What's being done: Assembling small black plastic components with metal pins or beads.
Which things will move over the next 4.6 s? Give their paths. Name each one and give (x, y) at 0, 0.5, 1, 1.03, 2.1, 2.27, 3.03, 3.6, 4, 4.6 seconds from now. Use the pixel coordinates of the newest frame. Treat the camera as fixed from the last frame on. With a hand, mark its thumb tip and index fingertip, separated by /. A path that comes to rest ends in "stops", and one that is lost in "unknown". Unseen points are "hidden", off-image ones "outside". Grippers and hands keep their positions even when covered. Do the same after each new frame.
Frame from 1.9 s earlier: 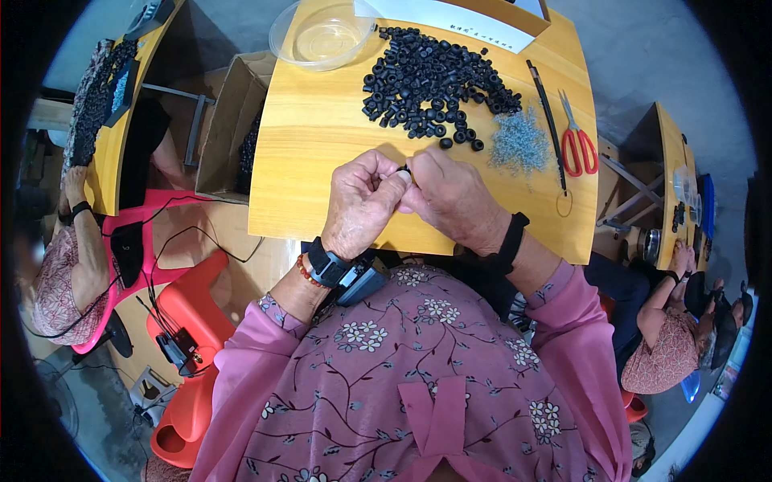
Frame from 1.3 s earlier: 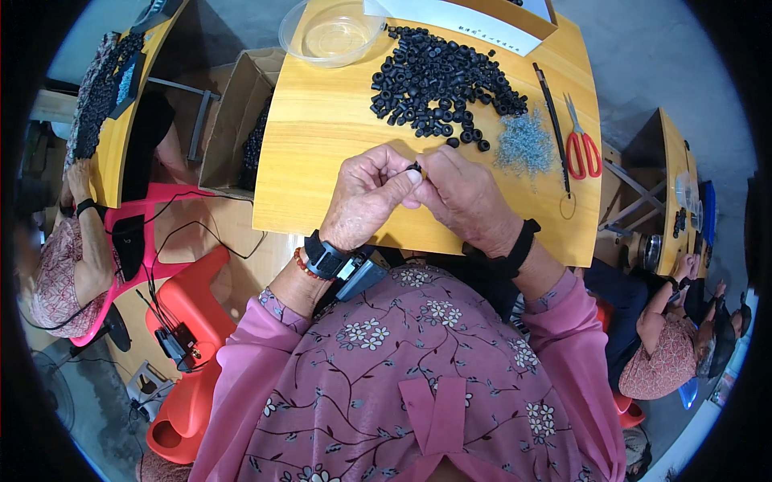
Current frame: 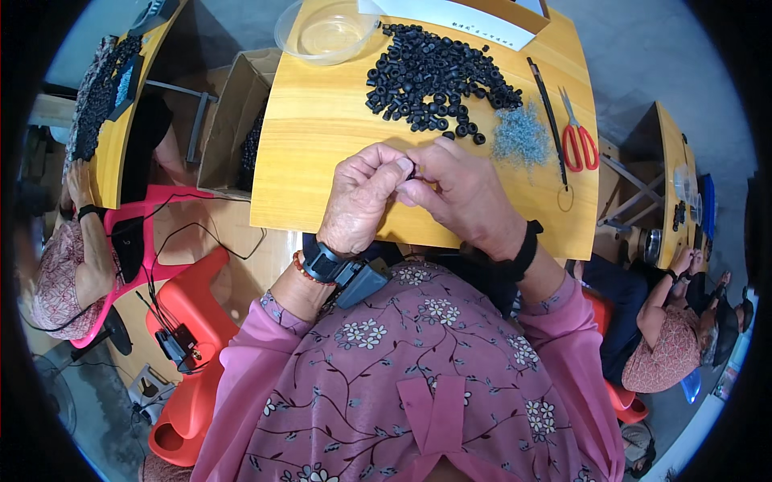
left hand: (401, 160)/(410, 169) (396, 165)/(416, 179) (401, 165)/(413, 177) (400, 164)/(413, 176) (405, 165)/(419, 191) (409, 166)/(419, 193) (408, 164)/(424, 176) (401, 168)/(423, 171) (403, 168)/(417, 175) (401, 167)/(416, 169)
right hand: (409, 188)/(417, 166) (412, 191)/(431, 180) (409, 197)/(423, 179) (408, 196)/(422, 178) (423, 180)/(424, 184) (424, 182)/(425, 186) (419, 192)/(421, 167) (418, 190)/(415, 159) (416, 192)/(430, 175) (420, 190)/(423, 163)

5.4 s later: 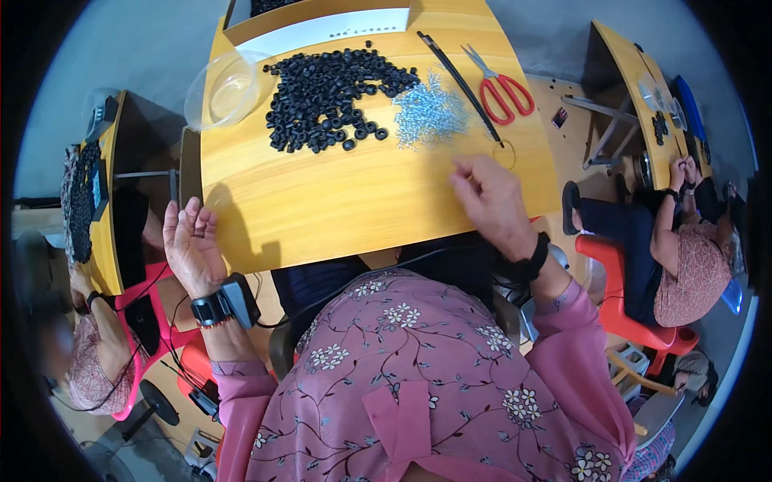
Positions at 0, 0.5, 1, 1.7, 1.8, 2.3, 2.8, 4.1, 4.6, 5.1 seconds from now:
black plastic cap: (381, 134) (381, 134) (378, 135) (380, 177) (374, 182) (361, 187) (351, 181) (311, 183) (311, 181) (331, 218)
small black plastic insert: hidden hidden hidden hidden hidden hidden hidden hidden (338, 170) (388, 224)
tiny metal spring: hidden hidden hidden (437, 185) (415, 182) hidden hidden (314, 184) (315, 181) (333, 215)
left hand: (182, 213)/(176, 203) (325, 176)/(325, 163) (367, 148)/(378, 128) (383, 186)/(376, 171) (376, 190)/(369, 176) (366, 194)/(360, 184) (356, 187)/(349, 178) (322, 192)/(314, 180) (320, 187)/(313, 178) (330, 224)/(330, 206)
right hand: (456, 182)/(455, 170) (457, 169)/(461, 165) (445, 195)/(452, 190) (444, 189)/(440, 182) (424, 185)/(422, 178) (379, 188)/(361, 178) (367, 182)/(358, 172) (348, 143)/(345, 132) (350, 172)/(347, 160) (398, 227)/(383, 218)

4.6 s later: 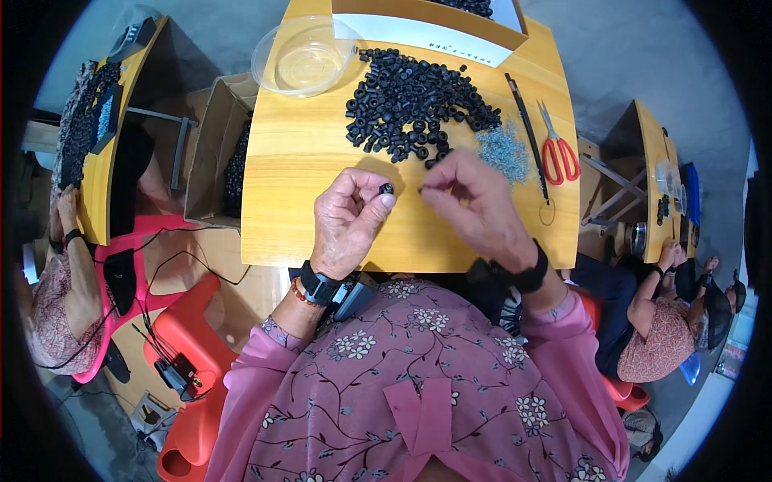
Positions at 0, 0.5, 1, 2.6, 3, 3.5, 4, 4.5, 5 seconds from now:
black plastic cap: (386, 189) (406, 234) (429, 297) (432, 318) (433, 313) (428, 320) (428, 315) (429, 314) (430, 325)
small black plastic insert: (422, 189) (458, 255) (457, 301) (441, 322) hidden hidden hidden hidden hidden
tiny metal spring: (387, 189) (407, 232) (432, 297) hidden hidden hidden hidden hidden hidden
left hand: (391, 198)/(386, 186) (403, 241)/(405, 223) (424, 307)/(429, 281) (433, 324)/(427, 308) (432, 318)/(427, 307) (425, 321)/(421, 312) (417, 313)/(422, 303) (416, 311)/(419, 304) (417, 320)/(420, 314)
right hand: (434, 195)/(435, 183) (467, 260)/(454, 248) (472, 301)/(463, 293) (453, 322)/(446, 318) (451, 317)/(440, 314) (443, 327)/(442, 321) (449, 319)/(435, 316) (448, 313)/(440, 313) (446, 319)/(440, 324)

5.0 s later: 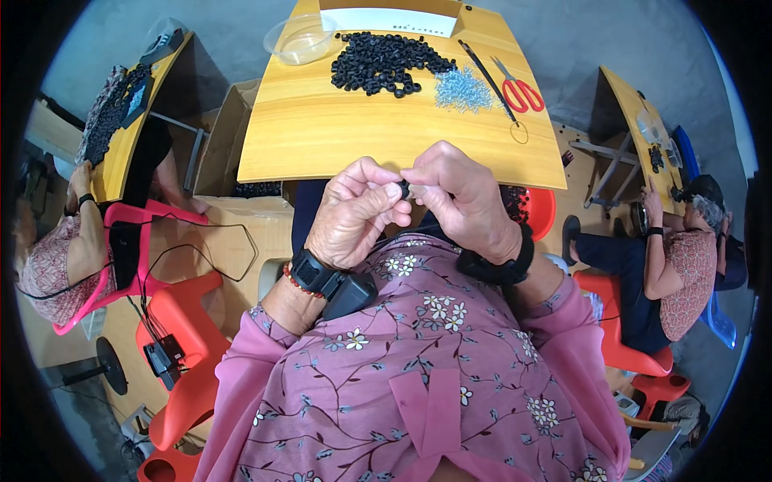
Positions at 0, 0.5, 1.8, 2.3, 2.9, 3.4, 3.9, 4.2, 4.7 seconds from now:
black plastic cap: (403, 189) (408, 196) (402, 195) (405, 186) (394, 184) (391, 178) (388, 173) (379, 165) (355, 151)
left hand: (389, 186)/(391, 179) (394, 190)/(402, 181) (390, 187)/(398, 183) (393, 186)/(405, 178) (397, 190)/(396, 179) (375, 182)/(376, 174) (378, 176)/(384, 177) (378, 173)/(381, 170) (336, 149)/(356, 153)
right hand: (419, 185)/(409, 175) (423, 190)/(409, 185) (403, 218)/(409, 188) (410, 203)/(409, 175) (405, 204)/(407, 180) (382, 202)/(389, 182) (392, 191)/(406, 183) (387, 189)/(393, 176) (422, 181)/(424, 167)

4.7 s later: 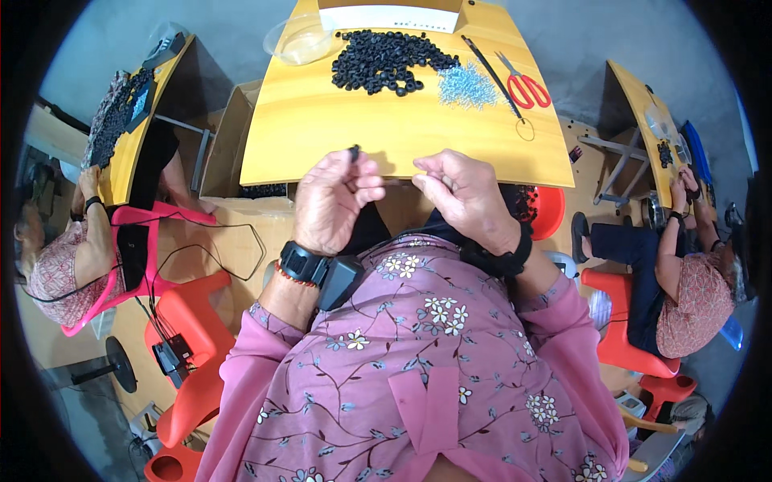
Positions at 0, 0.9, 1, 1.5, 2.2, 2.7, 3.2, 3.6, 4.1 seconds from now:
black plastic cap: (401, 92) (401, 92) (401, 92) (400, 93) (391, 106) (383, 99) (383, 119) (386, 139) (389, 148)
tiny metal spring: hidden hidden hidden hidden hidden hidden (423, 132) (397, 139) (395, 148)
left hand: (335, 152)/(356, 155) (245, 104)/(227, 95) (298, 92)/(295, 76) (386, 98)/(402, 87) (381, 110)/(389, 101) (378, 105)/(383, 95) (379, 123)/(382, 115) (379, 142)/(384, 136) (385, 149)/(390, 142)
right hand: (423, 183)/(424, 168) (608, 472)/(596, 471) (588, 469)/(582, 466) (574, 277)/(578, 260) (454, 110)/(454, 108) (463, 117)/(466, 118) (429, 134)/(423, 126) (407, 143)/(401, 136) (412, 144)/(404, 141)

